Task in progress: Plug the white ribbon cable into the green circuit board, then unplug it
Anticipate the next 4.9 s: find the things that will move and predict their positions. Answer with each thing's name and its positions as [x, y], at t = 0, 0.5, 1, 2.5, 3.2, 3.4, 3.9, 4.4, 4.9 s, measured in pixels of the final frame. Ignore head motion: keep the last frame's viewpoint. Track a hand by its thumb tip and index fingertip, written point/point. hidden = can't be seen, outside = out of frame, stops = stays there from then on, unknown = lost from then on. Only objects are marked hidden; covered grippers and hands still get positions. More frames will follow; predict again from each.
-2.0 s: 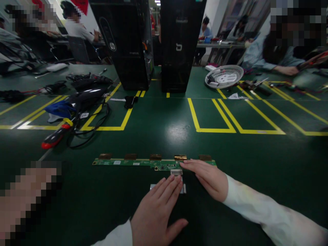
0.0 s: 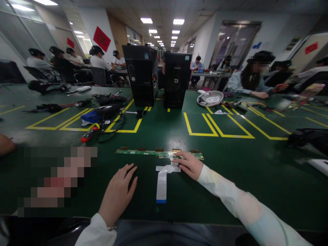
long green circuit board: [160, 153] [160, 153] [163, 155] [263, 145] stops
white ribbon cable: [162, 179] [163, 179] [166, 181] [254, 147] [254, 150] [253, 150] [223, 150] [157, 173] [150, 184]
right hand: [181, 165]/[173, 162] [176, 172]/[169, 163] [182, 180]/[176, 167] [267, 154]/[270, 153] [267, 152]/[270, 154] [265, 153]/[271, 153] [234, 152]/[232, 147] [168, 173]/[166, 159] [164, 182]/[159, 166]

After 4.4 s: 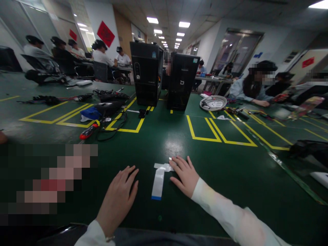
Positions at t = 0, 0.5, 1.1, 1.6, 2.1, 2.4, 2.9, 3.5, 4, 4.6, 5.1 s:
long green circuit board: [273, 156] [273, 156] [273, 156] [274, 157] [270, 156] [255, 155] [227, 154] [183, 156] [164, 157] stops
white ribbon cable: [159, 178] [152, 190] stops
right hand: [171, 178]/[169, 163] [167, 188]/[162, 170] [183, 172]/[177, 159] [266, 155]/[276, 159] [263, 156]/[269, 160] [259, 157]/[259, 156] [235, 161]/[231, 156] [192, 168]/[187, 158] [171, 173]/[167, 161] [191, 169]/[185, 159] [186, 172]/[181, 161]

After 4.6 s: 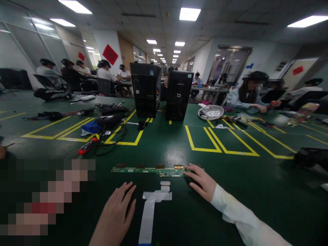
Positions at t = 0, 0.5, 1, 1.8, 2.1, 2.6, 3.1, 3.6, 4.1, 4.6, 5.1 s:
white ribbon cable: [149, 210] [149, 210] [164, 195] [164, 196] [165, 195] [165, 196] [165, 196] [172, 195] [173, 190] stops
left hand: [134, 202]/[136, 186] [133, 202]/[134, 186] [162, 209]/[167, 191] [164, 206]/[167, 192] [163, 206]/[166, 193] [163, 206]/[167, 193] [163, 205]/[167, 193] [175, 209]/[176, 192] [177, 206]/[179, 187] [177, 205]/[179, 186] [177, 200]/[180, 185]

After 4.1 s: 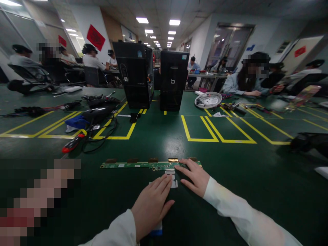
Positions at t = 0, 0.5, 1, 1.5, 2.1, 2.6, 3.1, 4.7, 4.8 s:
long green circuit board: [152, 165] [151, 164] [151, 164] [151, 165] [153, 169] [151, 168] [150, 168] [278, 160] [279, 159]
white ribbon cable: [168, 184] [168, 183] [168, 183] [167, 183] [157, 198] [157, 198] [158, 198] [253, 154] [254, 151]
left hand: [172, 200]/[174, 180] [172, 198]/[174, 179] [171, 194]/[175, 178] [173, 192]/[176, 177] [149, 177]/[154, 171] [129, 204]/[136, 190] [131, 201]/[138, 185] stops
right hand: [182, 180]/[175, 167] [182, 179]/[176, 167] [183, 179]/[175, 168] [183, 179]/[175, 168] [186, 175]/[179, 166] [186, 175]/[179, 166] [175, 191]/[167, 176] [268, 163]/[271, 161] [268, 160]/[273, 159]

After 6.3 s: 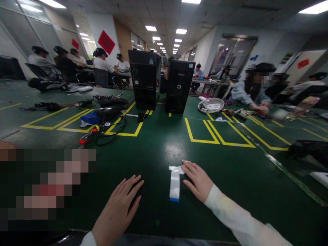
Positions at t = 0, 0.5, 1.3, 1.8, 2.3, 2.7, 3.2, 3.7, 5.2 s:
long green circuit board: [271, 158] [271, 158] [272, 159] [266, 157] [256, 159] [254, 159] [245, 155] [216, 150] [158, 158]
white ribbon cable: [175, 180] [144, 190] [143, 190] [143, 190] [143, 190] [143, 190] [143, 190] [143, 190] [159, 179]
left hand: [139, 197]/[145, 181] [138, 195]/[141, 179] [136, 197]/[139, 179] [137, 197]/[140, 180] [137, 197]/[139, 180] [137, 196]/[139, 179] [137, 197]/[140, 180] [137, 197]/[140, 179] [158, 192]/[163, 176]
right hand: [184, 181]/[181, 167] [158, 197]/[155, 173] [269, 161]/[280, 166] [261, 160]/[270, 162] [262, 169]/[259, 165] [271, 170]/[279, 173] [265, 174]/[273, 170] [240, 166]/[238, 158] [182, 173]/[179, 161]

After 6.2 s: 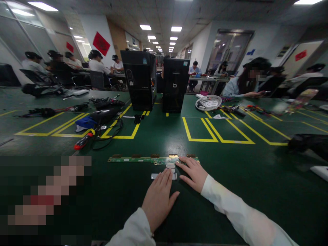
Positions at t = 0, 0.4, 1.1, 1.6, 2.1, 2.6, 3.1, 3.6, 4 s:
white ribbon cable: [164, 178] [164, 178] [164, 179] [164, 178] [164, 177] [165, 177] [165, 177] [165, 184] [165, 185]
left hand: [177, 192]/[173, 173] [178, 190]/[174, 172] [179, 189]/[174, 172] [179, 188]/[174, 172] [178, 188]/[175, 171] [180, 187]/[176, 170] [178, 190]/[176, 176] [177, 194]/[177, 179] [176, 199]/[178, 180]
right hand: [180, 176]/[176, 163] [180, 176]/[176, 163] [180, 177]/[175, 163] [180, 177]/[176, 164] [181, 180]/[176, 164] [181, 180]/[176, 163] [181, 180]/[176, 165] [184, 185]/[177, 169] [184, 185]/[177, 169]

